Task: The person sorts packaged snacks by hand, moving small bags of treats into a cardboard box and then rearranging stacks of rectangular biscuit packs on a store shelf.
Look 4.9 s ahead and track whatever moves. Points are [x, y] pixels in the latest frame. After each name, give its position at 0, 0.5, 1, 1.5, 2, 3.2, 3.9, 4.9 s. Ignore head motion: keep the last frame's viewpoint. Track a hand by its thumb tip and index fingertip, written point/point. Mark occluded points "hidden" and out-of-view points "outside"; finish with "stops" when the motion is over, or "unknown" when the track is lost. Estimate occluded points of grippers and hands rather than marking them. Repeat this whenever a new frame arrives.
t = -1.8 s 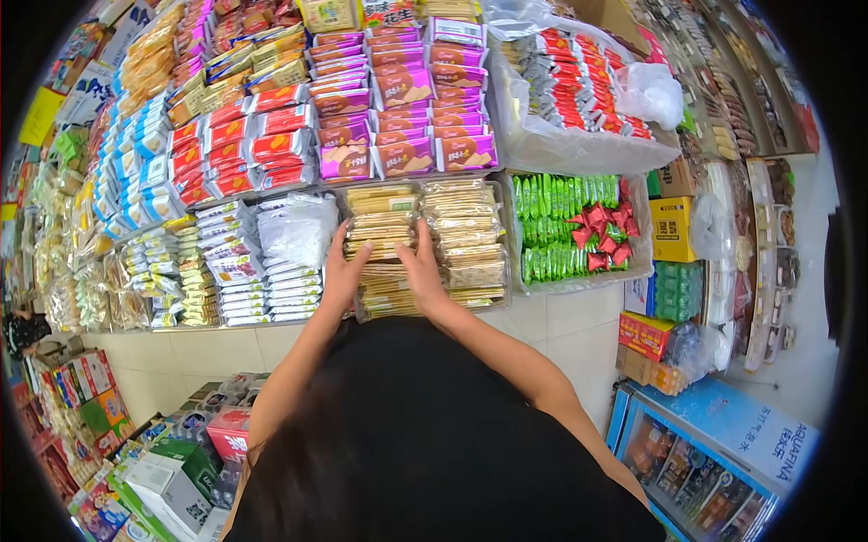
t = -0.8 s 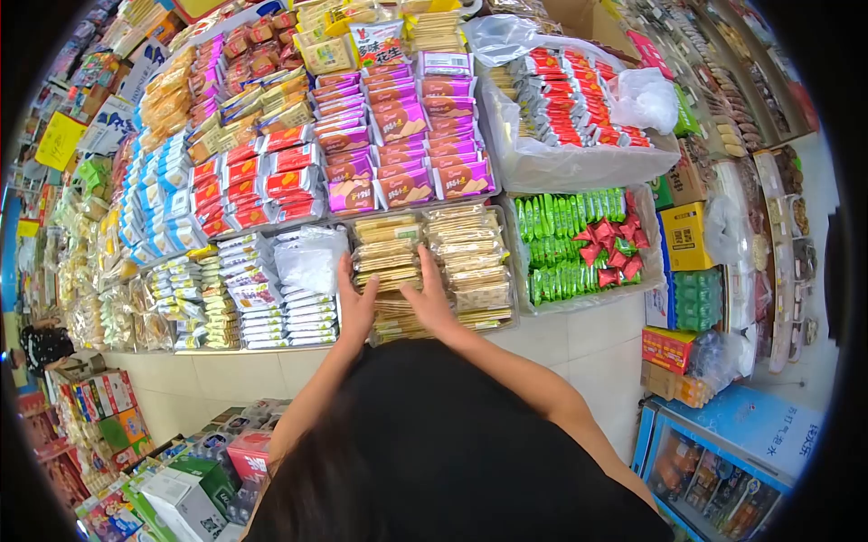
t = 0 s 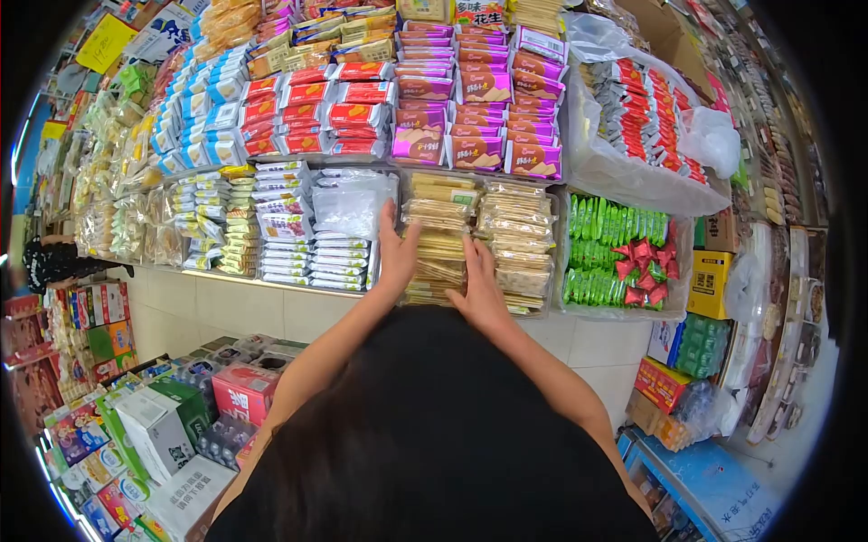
left hand: [417, 223]/[390, 201] [415, 250]/[389, 218] [426, 261]/[391, 211] [428, 263]/[395, 212] [426, 269]/[397, 214] [424, 261]/[392, 210] [421, 255]/[391, 210] [418, 252]/[391, 209]
right hand: [455, 287]/[469, 236] [453, 260]/[469, 220] [449, 261]/[467, 214] [451, 265]/[472, 217] [566, 172]/[569, 153] [574, 81]/[574, 75] [580, 87]/[579, 85] [623, 92]/[635, 75]

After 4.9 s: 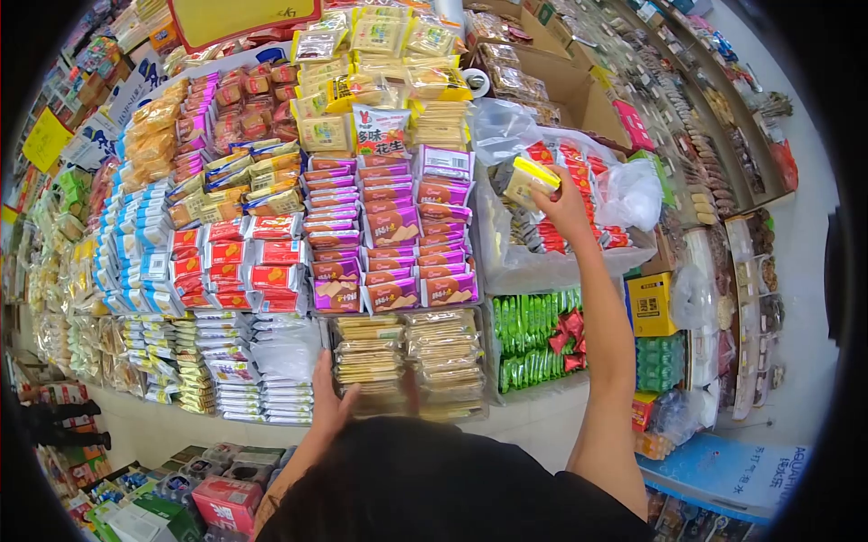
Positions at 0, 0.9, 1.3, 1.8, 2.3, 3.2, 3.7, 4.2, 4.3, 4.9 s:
bunch of yellow-edged cracker packs: [530, 183] [498, 312] [445, 390] [364, 419] [375, 420] [373, 407] [348, 376] [346, 370] stops
yellow snack bag with black label: [439, 81] [439, 81] [439, 81] [439, 81] [439, 81] [439, 81] [439, 81] [433, 79] [430, 78] [412, 125]
left hand: [357, 388]/[325, 353] [351, 403]/[319, 371] [349, 412]/[325, 383] [345, 426]/[336, 402] [371, 433]/[360, 406] [377, 427]/[364, 390] [347, 394]/[336, 367] [347, 386]/[340, 362] stops
right hand: [533, 194]/[544, 170] [515, 310]/[503, 289] [452, 387]/[448, 359] [374, 424]/[366, 407] [393, 433]/[385, 407] [390, 427]/[379, 383] [427, 163]/[440, 134] [419, 97]/[446, 58] [416, 99]/[444, 56] [402, 148]/[407, 101]

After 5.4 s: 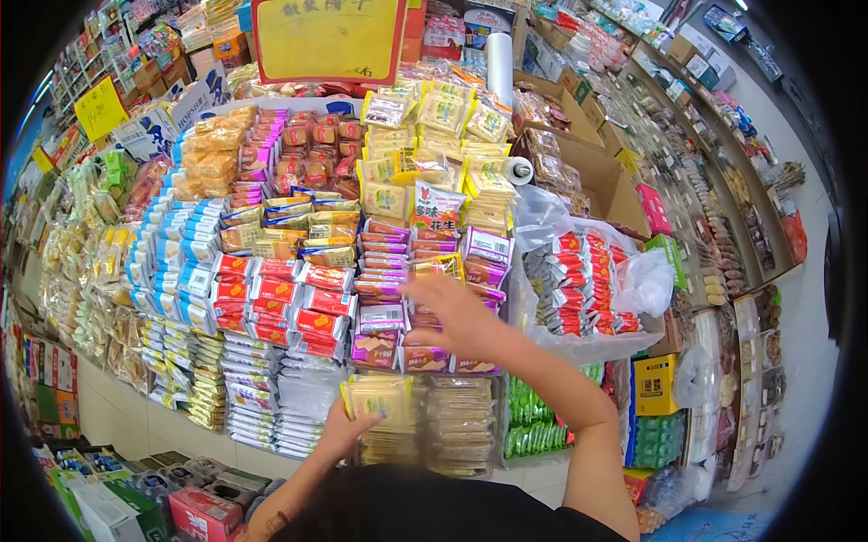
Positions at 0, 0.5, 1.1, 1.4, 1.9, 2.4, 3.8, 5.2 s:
bunch of yellow-edged cracker packs: [378, 400] [395, 375] [509, 171] [488, 174] [491, 169] [492, 165] [476, 174] [476, 174]
left hand: [380, 416]/[371, 392] [402, 402]/[387, 363] [379, 411]/[381, 395] [387, 416]/[389, 402] [385, 413]/[389, 401] [383, 410]/[388, 400] [387, 418]/[391, 421] [382, 454]/[386, 446]
right hand: [413, 340]/[401, 286] [408, 390]/[393, 356] [514, 185]/[523, 156] [495, 189]/[491, 160] [495, 191]/[493, 159] [495, 191]/[499, 157] [552, 305]/[552, 298] [544, 330]/[543, 330]

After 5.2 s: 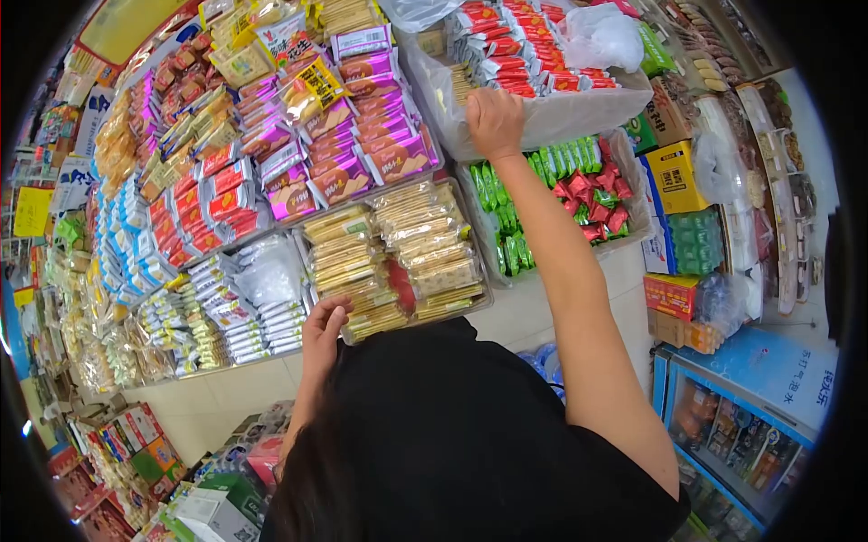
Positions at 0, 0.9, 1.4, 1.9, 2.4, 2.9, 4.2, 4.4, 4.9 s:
left hand: [339, 309]/[345, 299] [316, 341]/[323, 336] [317, 359]/[325, 358] [320, 364]/[326, 359] [320, 365]/[326, 360] [320, 350]/[324, 343] [336, 329]/[335, 317] [336, 334]/[335, 323] [331, 341]/[331, 331]
right hand: [470, 98]/[472, 101] [467, 96]/[469, 96] [468, 97]/[469, 98] [468, 96]/[469, 97] [468, 96]/[468, 97] [468, 96]/[468, 97] [453, 295]/[444, 260] [447, 289]/[427, 246] [446, 295]/[425, 255]

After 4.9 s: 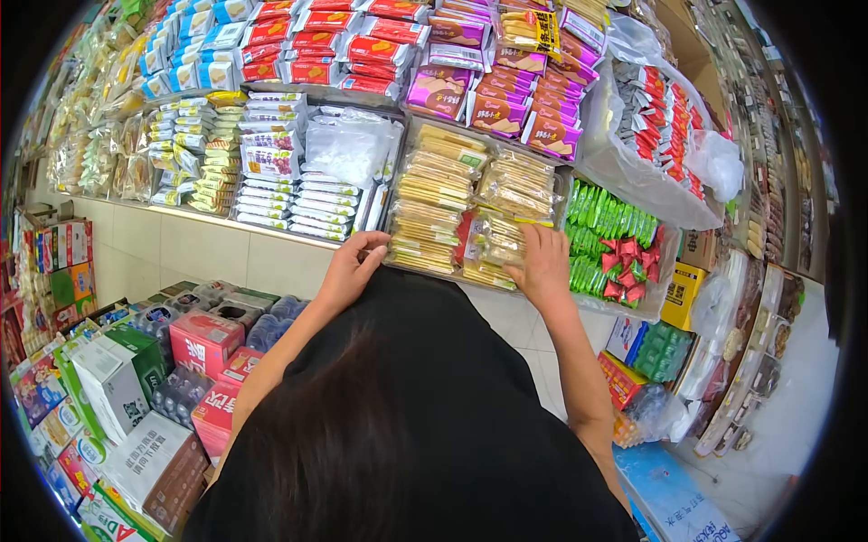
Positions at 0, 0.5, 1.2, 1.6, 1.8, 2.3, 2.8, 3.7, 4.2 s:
stack of clear-wrapped cracker packs: [505, 238] [505, 238] [425, 231] [427, 234] [428, 232] [429, 231] [427, 233] stops
left hand: [383, 250]/[386, 240] [388, 247]/[392, 238] [398, 237]/[387, 203] [410, 258]/[385, 203] [409, 253]/[384, 203] [410, 259]/[386, 203] [397, 262]/[384, 223] [405, 264]/[394, 204] [408, 265]/[403, 205]
right hand: [511, 270]/[524, 226] [518, 265]/[528, 224] [426, 266]/[422, 214] [442, 274]/[457, 220] [447, 266]/[472, 221] [447, 264]/[469, 229] [452, 266]/[464, 243] [447, 260]/[470, 217] [432, 265]/[441, 209]

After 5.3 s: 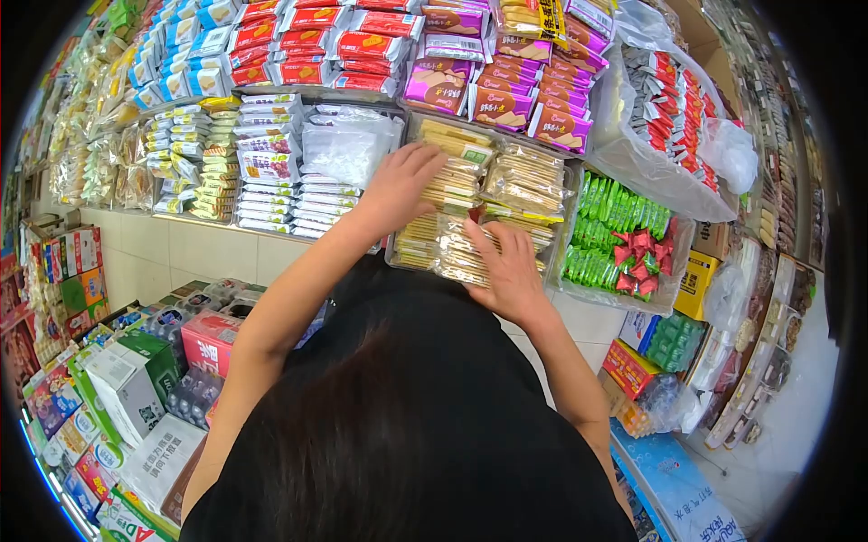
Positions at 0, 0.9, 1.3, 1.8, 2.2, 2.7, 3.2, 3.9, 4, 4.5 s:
stack of clear-wrapped cracker packs: [449, 184] [451, 192] [450, 198] [398, 245] [404, 254] [431, 251] [435, 251] [436, 239] stops
stack of clear-wrapped cracker packs: [465, 252] [509, 239] [518, 231] [456, 197] [426, 191] [431, 188] [435, 183] [443, 179] stops
left hand: [428, 208]/[445, 158] [430, 194]/[459, 164] [425, 206]/[457, 172] [374, 264]/[391, 217] [378, 269]/[395, 230] [401, 267]/[424, 229] [412, 262]/[438, 223] [415, 265]/[445, 210] [408, 264]/[420, 199] [426, 260]/[396, 185]
right hand: [473, 284]/[469, 224] [511, 270]/[534, 207] [517, 250]/[534, 194] [458, 232]/[478, 165] [433, 212]/[430, 154] [445, 210]/[431, 153] [445, 211]/[430, 154] [485, 237]/[488, 215] [482, 245]/[487, 221] [476, 244]/[475, 217]

